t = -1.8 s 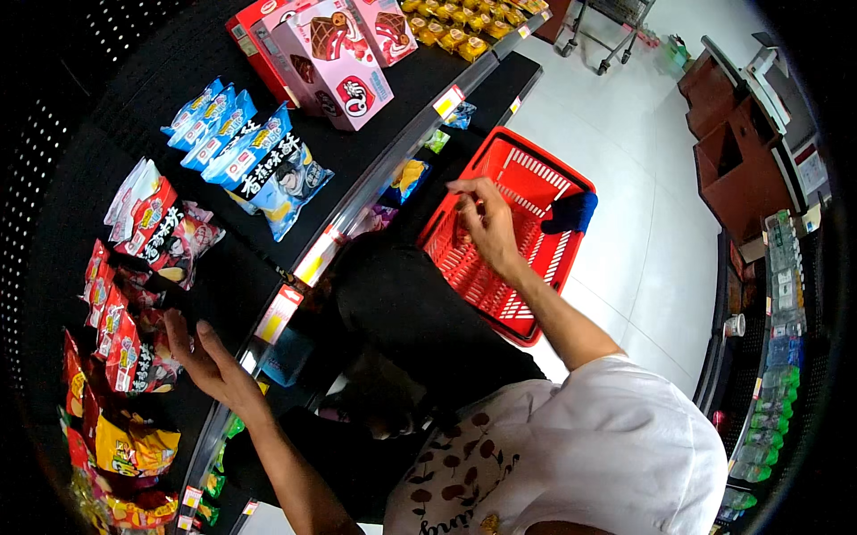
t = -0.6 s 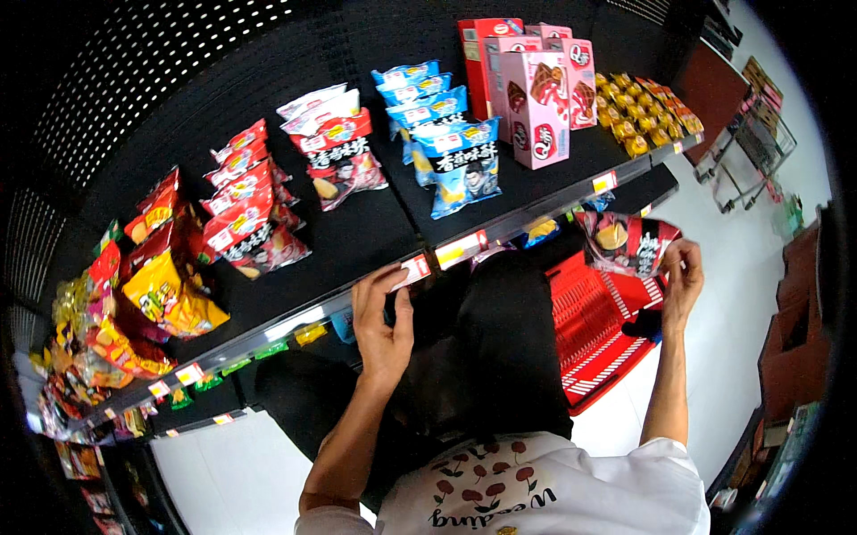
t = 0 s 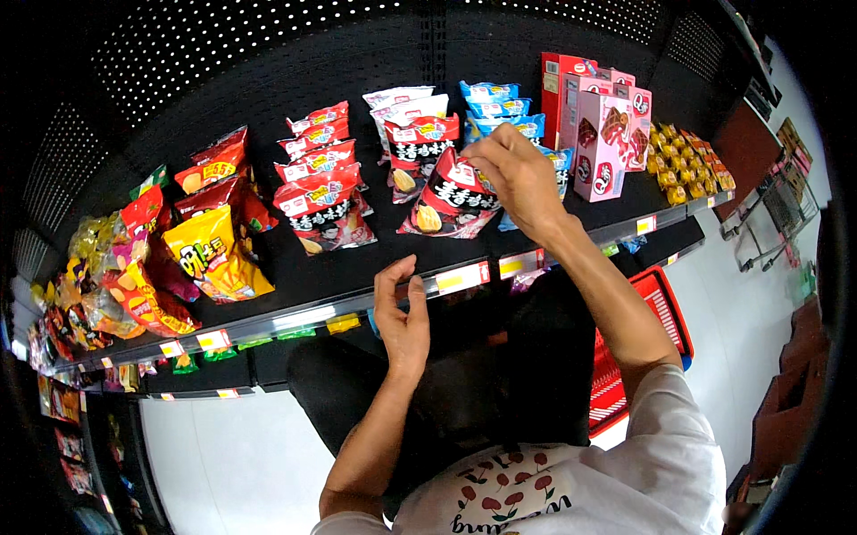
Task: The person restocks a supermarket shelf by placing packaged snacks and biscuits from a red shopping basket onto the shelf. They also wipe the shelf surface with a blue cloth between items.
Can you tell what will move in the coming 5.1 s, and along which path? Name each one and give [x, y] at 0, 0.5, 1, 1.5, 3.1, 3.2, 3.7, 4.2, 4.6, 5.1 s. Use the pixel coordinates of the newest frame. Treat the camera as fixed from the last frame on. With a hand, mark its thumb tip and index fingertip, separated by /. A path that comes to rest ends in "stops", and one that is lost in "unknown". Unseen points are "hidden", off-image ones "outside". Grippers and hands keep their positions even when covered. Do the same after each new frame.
red and black snack bag: [455, 198] [433, 189] [441, 185] [431, 182] stops
left hand: [416, 280]/[413, 263] [421, 280]/[417, 266] [422, 277]/[413, 257] [418, 225]/[393, 199] [417, 211]/[396, 205] [414, 209]/[390, 203] [413, 209]/[392, 201] [411, 213]/[386, 202] [414, 256]/[395, 230] [499, 381]/[498, 371]
right hand: [477, 163]/[473, 155] [444, 159]/[433, 150] [473, 192]/[477, 163] [454, 212]/[465, 187] [459, 215]/[465, 192] [457, 213]/[466, 186] [461, 216]/[468, 192] [503, 235]/[506, 206] [577, 363]/[590, 339] [557, 374]/[560, 377]

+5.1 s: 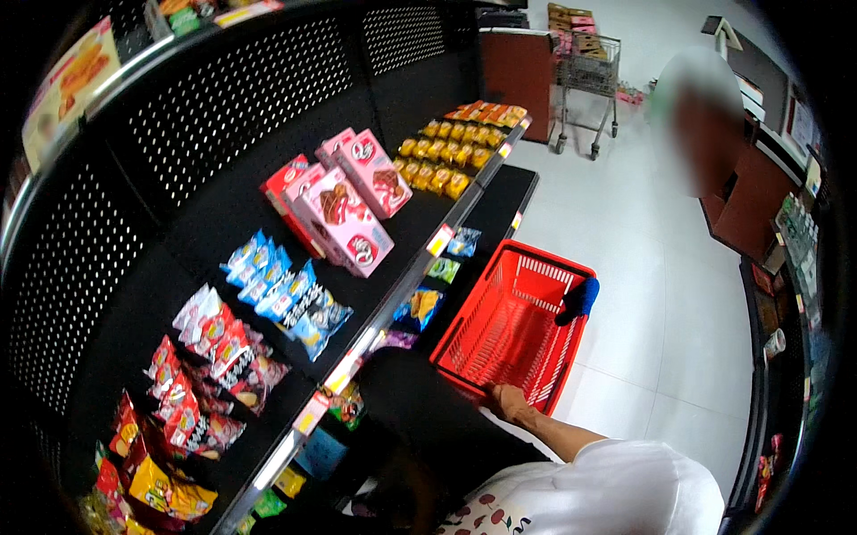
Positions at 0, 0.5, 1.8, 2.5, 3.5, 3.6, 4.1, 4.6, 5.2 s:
red shopping basket: [516, 325] [550, 281] [551, 278] [544, 286] [545, 285] [543, 282] [537, 284] [533, 287] [526, 261]
small dark stool: hidden hidden [480, 464] [468, 470] [469, 455] [468, 457] [474, 448] [482, 435] hidden
left hand: [428, 448]/[421, 441] [435, 442]/[429, 435] [492, 448]/[491, 448] [497, 447]/[492, 447] [479, 434]/[476, 437] [482, 435]/[479, 438] [472, 434]/[467, 439] [421, 393]/[413, 395] [297, 330]/[263, 332]
right hand: [484, 399]/[491, 398] [529, 337]/[534, 339] [553, 345]/[557, 337] [534, 348]/[533, 341] [542, 356]/[538, 345] [539, 354]/[537, 346] [521, 363]/[521, 359] [504, 352]/[510, 348] [369, 280]/[355, 255]

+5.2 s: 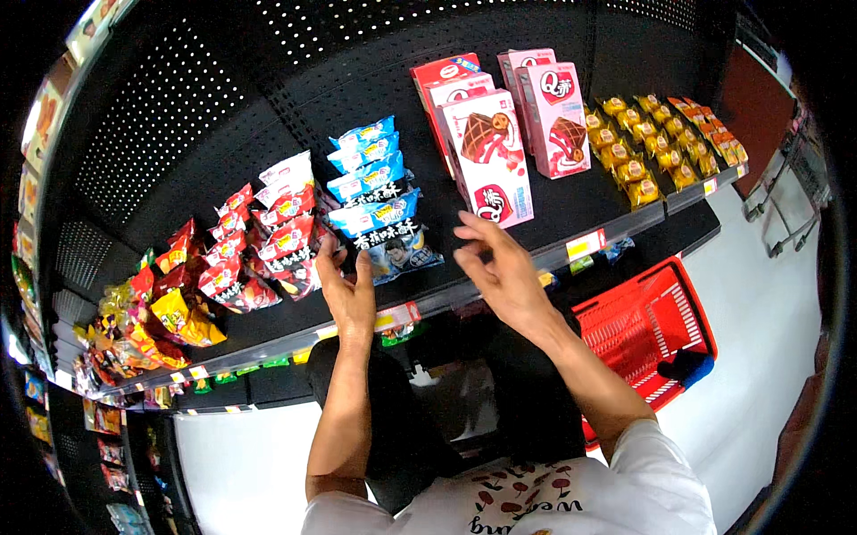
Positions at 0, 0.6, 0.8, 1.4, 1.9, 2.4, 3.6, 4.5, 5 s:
blue snack bag: [388, 237] [388, 237] [403, 233] [404, 234] [402, 232] [411, 233] [393, 230] [396, 240] [620, 281]
left hand: [364, 254]/[330, 237] [374, 224]/[359, 201] [405, 202]/[397, 188] [384, 199]/[381, 195] [370, 195]/[368, 194] [399, 201]/[396, 196] [394, 260]/[359, 233] [380, 258]/[373, 238] [368, 253]/[378, 238]
right hand: [463, 256]/[466, 215] [460, 253]/[450, 229] [452, 260]/[448, 238] [446, 262]/[451, 250] [452, 258]/[459, 257] [461, 252]/[459, 227] [432, 213]/[419, 182] [425, 200]/[423, 192] [659, 266]/[662, 260]

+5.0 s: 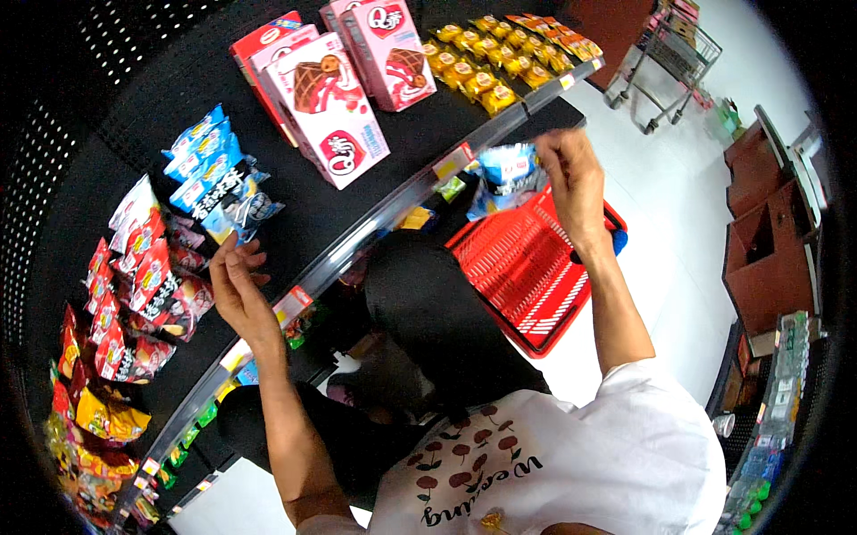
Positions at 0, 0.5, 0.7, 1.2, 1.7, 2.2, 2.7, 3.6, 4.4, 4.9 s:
blue snack bag: [506, 178] [490, 259] [480, 264] [486, 258] stops
blue snack bag: [228, 198] [228, 198] [228, 198] [228, 198] [228, 195] [222, 216] [426, 159] [513, 237] [517, 229] [517, 229]
blue snack bag: [201, 156] [201, 156] [201, 156] [201, 156] [201, 156] [201, 156] [201, 156] [201, 156] [201, 156] [222, 171]
left hand: [229, 254]/[235, 235] [247, 263]/[252, 248] [248, 262]/[255, 248] [227, 246]/[199, 232] [233, 220]/[202, 215] [215, 245]/[188, 229] [188, 257]/[199, 237] [231, 241]/[243, 232] [214, 204]/[188, 201] [231, 201]/[211, 198]
right hand: [542, 152]/[543, 145] [507, 245]/[505, 241] [497, 251]/[491, 244] [455, 183]/[442, 171] [250, 151]/[260, 124] [251, 159]/[246, 161] [511, 113]/[493, 106] [536, 226]/[538, 210] [327, 199]/[312, 163] [253, 174]/[255, 141]

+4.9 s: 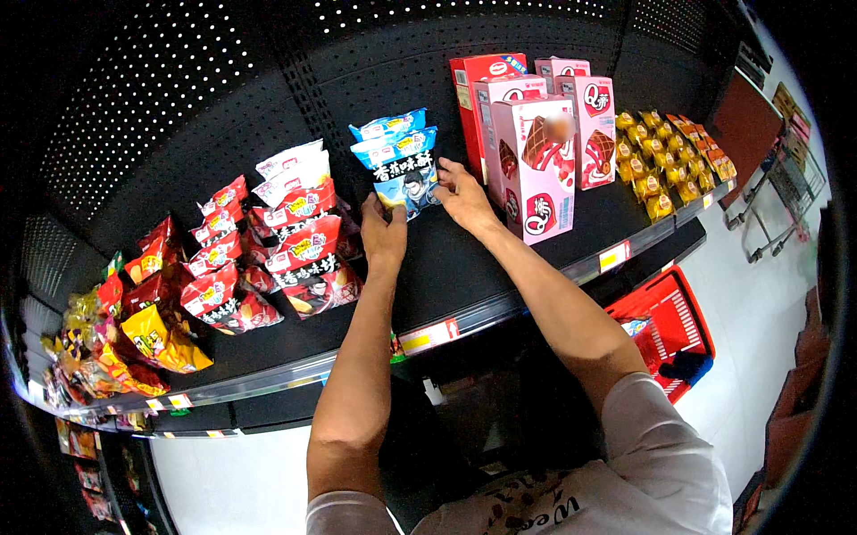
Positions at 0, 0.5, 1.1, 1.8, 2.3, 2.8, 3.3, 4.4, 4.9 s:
blue snack bag: [402, 173] [411, 193] [454, 242] [461, 257] [474, 252] [547, 278] [679, 296] hidden hidden
left hand: [398, 204]/[374, 192] [408, 219]/[396, 209] [417, 236]/[388, 197] [429, 235]/[432, 221] [441, 233]/[446, 226] [529, 277]/[543, 262] [534, 269]/[542, 251] [402, 202]/[386, 188] [401, 191]/[369, 175]
right hand: [431, 189]/[440, 159] [435, 213]/[449, 173] [469, 272]/[482, 205] [463, 285]/[472, 220] [481, 272]/[490, 220] [517, 297]/[533, 244] [671, 321]/[685, 288] [629, 305]/[627, 287] [437, 188]/[443, 152]

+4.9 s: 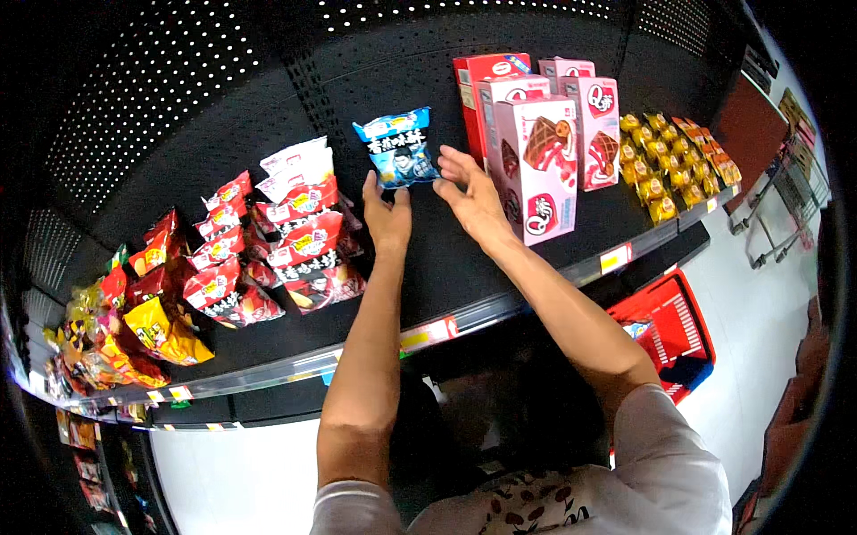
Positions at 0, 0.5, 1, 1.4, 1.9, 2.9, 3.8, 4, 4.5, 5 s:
blue snack bag: [399, 147] [398, 150] [418, 186] [429, 200] [456, 234] [664, 333] [640, 354] stops
blue cloth: [690, 372] [690, 372] [690, 372] [690, 372] [690, 372] [690, 372] [686, 368] [683, 368] [670, 364] [584, 271]
left hand: [400, 189]/[369, 173] [403, 190]/[372, 171] [402, 204]/[381, 186] [421, 222]/[407, 203] [441, 263]/[424, 231] [540, 295]/[536, 254] [508, 293]/[504, 267] [506, 293]/[503, 270] [496, 298]/[501, 288] [489, 298]/[496, 289]
right hand: [436, 187]/[443, 151] [418, 174]/[434, 143] [419, 196]/[434, 172] [439, 202]/[456, 191] [479, 243]/[478, 235] [677, 337]/[681, 327] [682, 377]/[699, 361] [686, 379]/[699, 369] [682, 353]/[682, 350] [580, 274]/[594, 252]

